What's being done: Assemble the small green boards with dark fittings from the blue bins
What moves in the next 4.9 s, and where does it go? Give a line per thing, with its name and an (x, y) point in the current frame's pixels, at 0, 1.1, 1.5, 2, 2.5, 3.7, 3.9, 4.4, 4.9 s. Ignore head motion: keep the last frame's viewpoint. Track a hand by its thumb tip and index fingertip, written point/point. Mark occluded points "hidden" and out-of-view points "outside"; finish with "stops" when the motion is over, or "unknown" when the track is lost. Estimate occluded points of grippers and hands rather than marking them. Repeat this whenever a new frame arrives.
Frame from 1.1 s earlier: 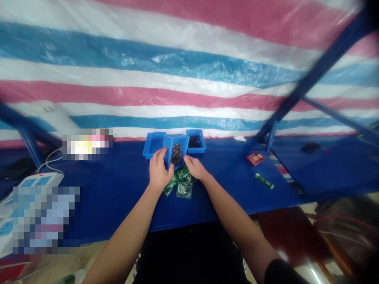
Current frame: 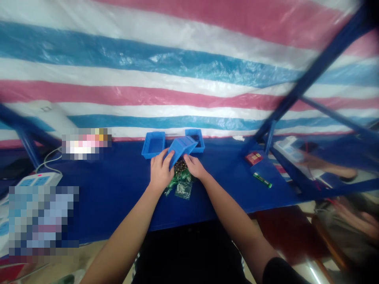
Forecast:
blue plastic bin: (181, 149) (169, 132) (175, 135) (175, 140) stops
blue plastic bin: (196, 139) (196, 139) (196, 139) (196, 139) (196, 139) (199, 137) (191, 137) (163, 154) (159, 150)
bunch of small black fittings: (196, 140) (196, 140) (196, 140) (196, 140) (196, 140) (198, 138) (190, 138) (164, 157) (162, 155)
left hand: (171, 165)/(173, 152) (163, 144)/(156, 136) (169, 139)/(165, 137) (165, 143)/(164, 137) (174, 159)/(174, 158) (187, 195)/(183, 175) (175, 183)/(169, 169) (160, 165)/(149, 155) (160, 164)/(145, 147)
right hand: (185, 156)/(180, 161) (185, 155)/(177, 159) (184, 156)/(176, 159) (184, 156)/(176, 160) (184, 156)/(177, 159) (201, 148)/(203, 146) (196, 150)/(197, 148) (178, 168)/(177, 157) (188, 155)/(184, 154)

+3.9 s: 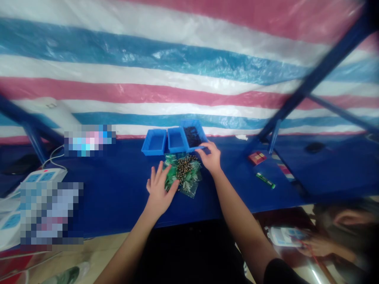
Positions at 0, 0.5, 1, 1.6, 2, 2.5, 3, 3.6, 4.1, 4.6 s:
blue plastic bin: (194, 135) (165, 153) (161, 148) (176, 147) (182, 147) (204, 135) (198, 139) stops
bunch of small black fittings: (192, 136) (166, 155) (164, 153) (178, 164) stops
left hand: (176, 182)/(171, 167) (161, 163)/(151, 153) (161, 162)/(147, 145) (162, 163)/(165, 149) (177, 156)/(166, 142) (152, 158)/(147, 149) (158, 157)/(156, 147) (159, 158)/(157, 147) (166, 169)/(164, 156) (182, 181)/(183, 165)
right hand: (198, 149)/(199, 147) (179, 166)/(179, 155) (190, 154)/(186, 152) (191, 153)/(185, 151) (195, 149)/(192, 145) (212, 142)/(212, 140) (200, 148)/(202, 147) (200, 147)/(200, 145) (201, 148)/(203, 144) (189, 157)/(187, 152)

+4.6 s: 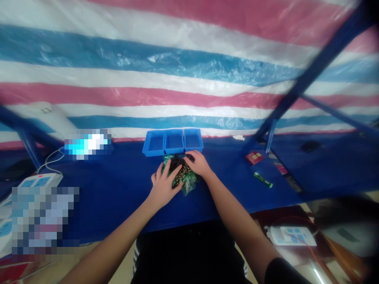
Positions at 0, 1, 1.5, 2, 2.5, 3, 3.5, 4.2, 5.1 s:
bunch of dark and brass fittings: (184, 170) (185, 166) (178, 166) (179, 164) hidden hidden hidden hidden hidden
pile of bagged green boards: (180, 174) (176, 171) (175, 170) (174, 170) (170, 171) (170, 172) (168, 171) hidden (174, 171)
left hand: (181, 183)/(180, 167) (165, 167)/(163, 163) (173, 178)/(171, 162) (171, 176)/(170, 168) (148, 162)/(145, 156) (149, 161)/(147, 152) (151, 160)/(141, 150) (157, 158)/(141, 149) (154, 154)/(153, 148)
right hand: (186, 158)/(185, 154) (183, 182)/(181, 155) (178, 177)/(175, 157) (179, 168)/(176, 165) (182, 169)/(180, 161) (180, 201)/(188, 165) (173, 188)/(183, 162) unknown

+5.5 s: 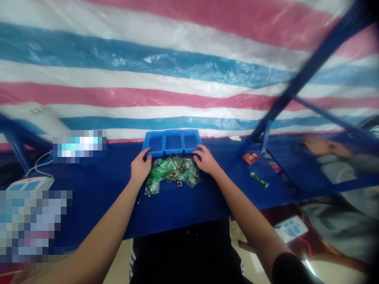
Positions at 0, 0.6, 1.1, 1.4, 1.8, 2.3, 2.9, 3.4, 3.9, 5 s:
small bagged green board: hidden hidden hidden hidden hidden hidden (191, 163) (195, 165) (176, 161) (175, 161)
left hand: (151, 155)/(149, 149) (151, 203)/(142, 178) (171, 181)/(167, 162) (175, 178)/(174, 162) (174, 175)/(171, 160) (174, 177)/(173, 161) (171, 173)/(169, 163) (171, 174)/(169, 163) (169, 164)/(170, 161) (174, 167)/(176, 163)
right hand: (195, 157)/(193, 153) (187, 191)/(191, 166) (184, 181)/(185, 164) (185, 180)/(184, 166) (188, 177)/(190, 164) (193, 174)/(189, 171) (200, 168)/(197, 164) (203, 160)/(203, 159) (180, 158)/(182, 157) (182, 164)/(179, 162)

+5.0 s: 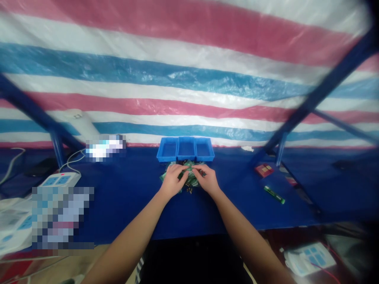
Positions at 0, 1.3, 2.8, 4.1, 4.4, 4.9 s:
left hand: (187, 173)/(189, 169) (182, 171)/(183, 171) (182, 170)/(183, 164) (182, 169)/(179, 159) (182, 169)/(183, 167) (181, 170)/(183, 166)

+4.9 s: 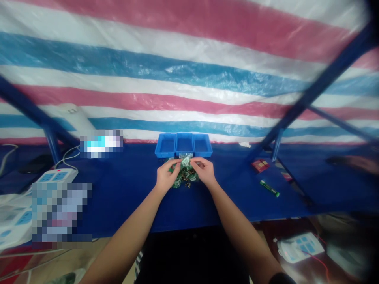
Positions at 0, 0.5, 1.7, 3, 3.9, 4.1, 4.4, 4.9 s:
small bagged green board: (186, 161) (188, 162) (185, 163) (185, 161) (184, 162) (166, 152) (146, 149) (169, 143)
left hand: (179, 165)/(181, 162) (182, 166)/(178, 156) (178, 164)/(178, 164) (179, 166)/(179, 164) (178, 165)/(177, 165) (165, 160)/(162, 160) (151, 158)/(148, 158) (166, 157)/(166, 154)

